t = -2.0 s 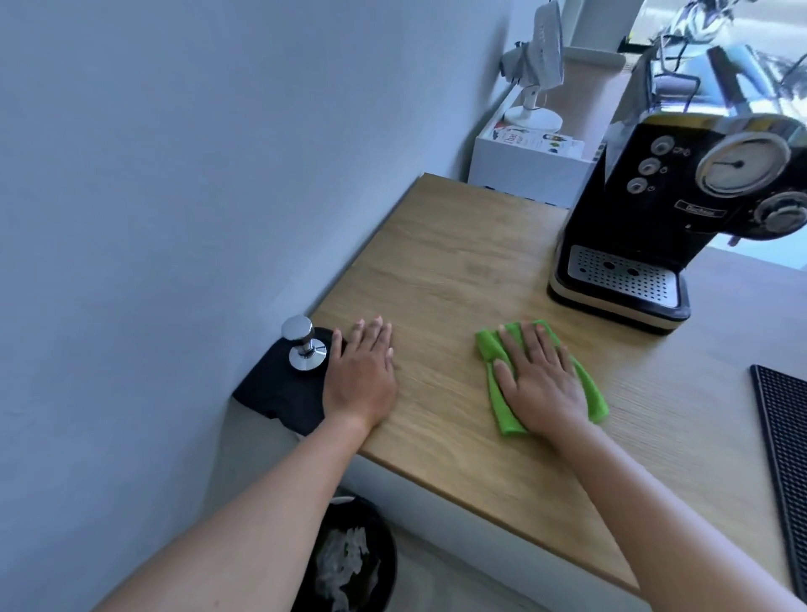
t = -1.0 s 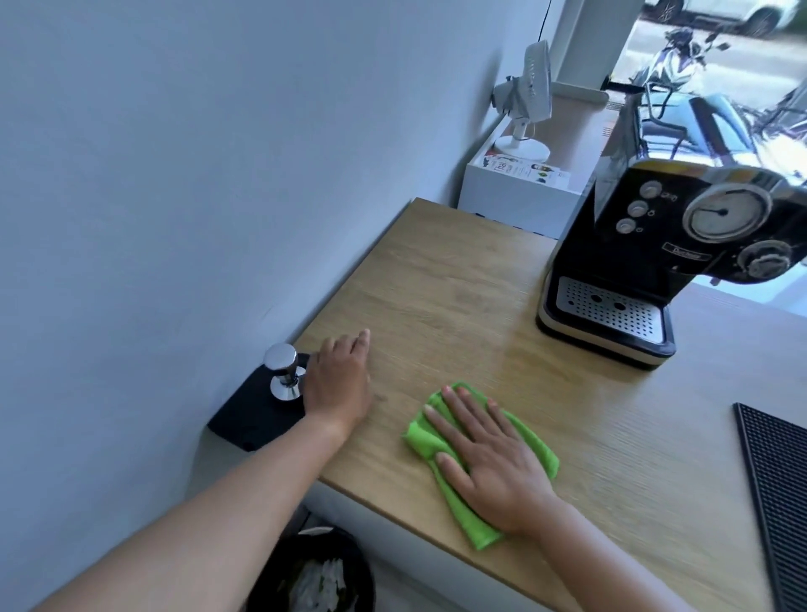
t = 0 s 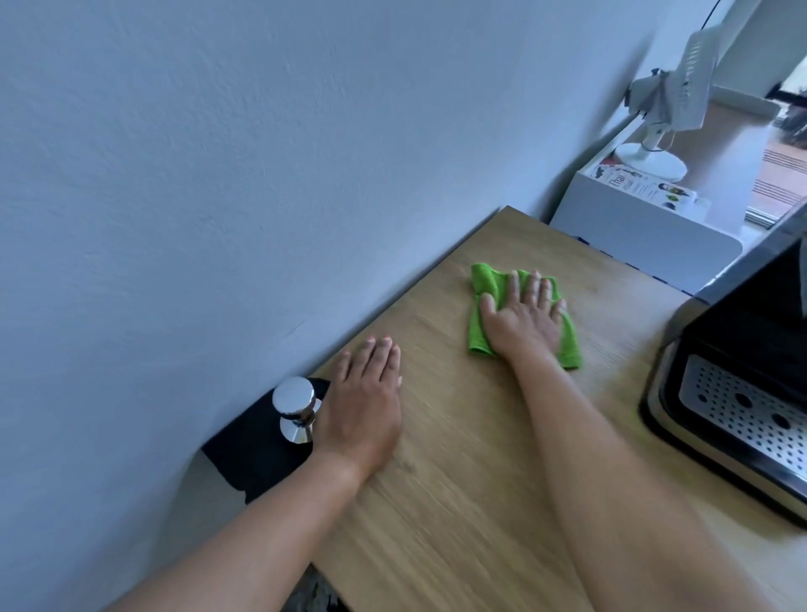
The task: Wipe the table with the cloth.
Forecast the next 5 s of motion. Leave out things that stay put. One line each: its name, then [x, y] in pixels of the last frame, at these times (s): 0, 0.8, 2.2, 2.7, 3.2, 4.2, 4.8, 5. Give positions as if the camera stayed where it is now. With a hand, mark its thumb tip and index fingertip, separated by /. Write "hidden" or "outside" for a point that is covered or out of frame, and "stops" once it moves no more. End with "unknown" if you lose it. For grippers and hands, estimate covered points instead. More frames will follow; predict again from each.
green cloth: [522, 314] [440, 347] outside outside outside outside outside outside
left hand: [391, 381]/[386, 356] [371, 384]/[376, 321] [401, 428]/[405, 381] [385, 452]/[402, 403] [552, 551]/[549, 491] [597, 550]/[590, 477] [595, 548]/[589, 479] [593, 545]/[590, 478]
right hand: [487, 295]/[518, 272] [400, 332]/[411, 295] [510, 581]/[527, 492] [384, 570]/[414, 496] [641, 611]/[683, 561] outside outside [690, 562]/[729, 520]

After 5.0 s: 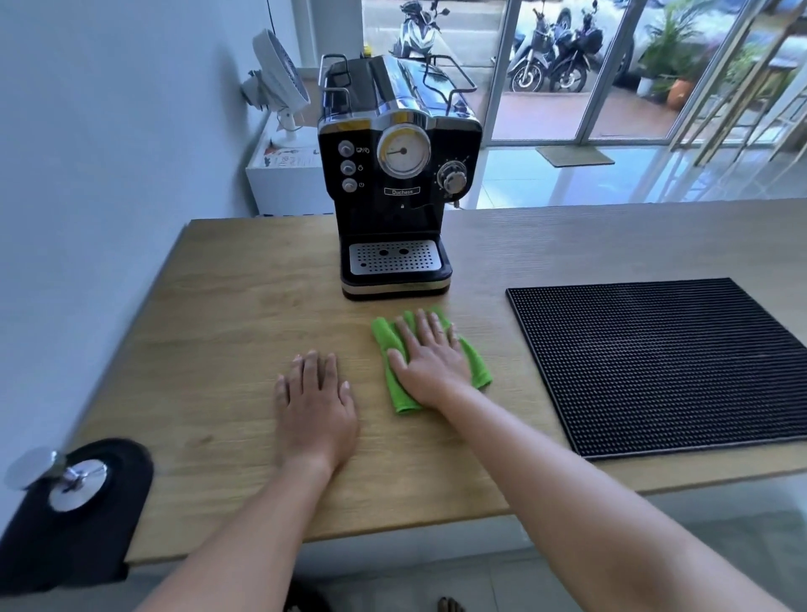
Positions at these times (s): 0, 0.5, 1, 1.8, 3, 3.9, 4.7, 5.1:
green cloth: [429, 360] [453, 341] [399, 405] [318, 346] [240, 282] [354, 405] [444, 499] [627, 475]
left hand: [343, 380]/[328, 349] [324, 382]/[311, 349] [234, 391]/[212, 367] [232, 392]/[211, 366] [180, 364]/[145, 346] [261, 408]/[240, 382] [384, 478]/[421, 453] [554, 446]/[542, 438]
right hand: [392, 348]/[402, 315] [415, 332]/[431, 303] [360, 414]/[347, 372] [280, 346]/[281, 316] [200, 288]/[205, 263] [315, 487]/[335, 423] [487, 493]/[477, 497] [659, 431]/[646, 414]

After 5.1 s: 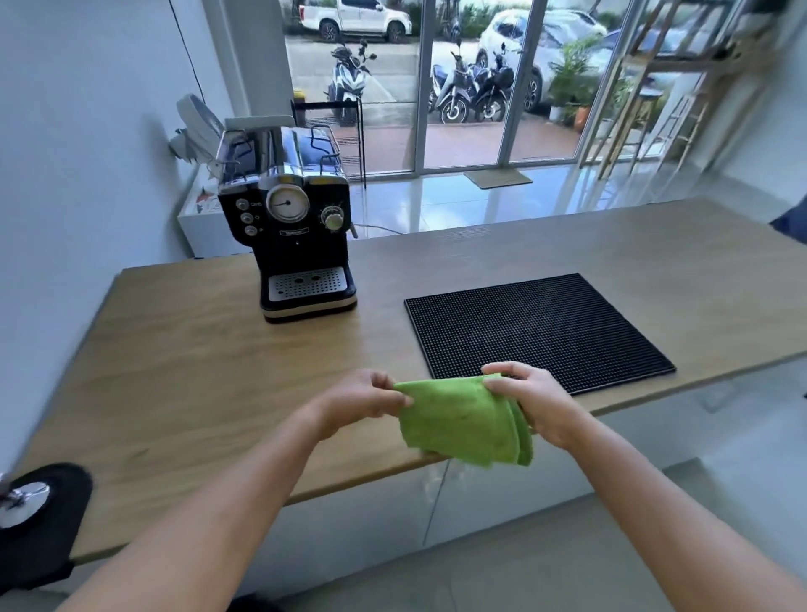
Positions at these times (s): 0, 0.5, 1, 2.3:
green cloth: [464, 419] [499, 380] [484, 367] [494, 362]
left hand: [411, 405]/[402, 401] [454, 366]/[445, 362] [447, 349]/[429, 329] [494, 395]/[473, 393]
right hand: [486, 386]/[480, 376] [504, 348]/[507, 328] [500, 333]/[497, 312] [539, 381]/[537, 381]

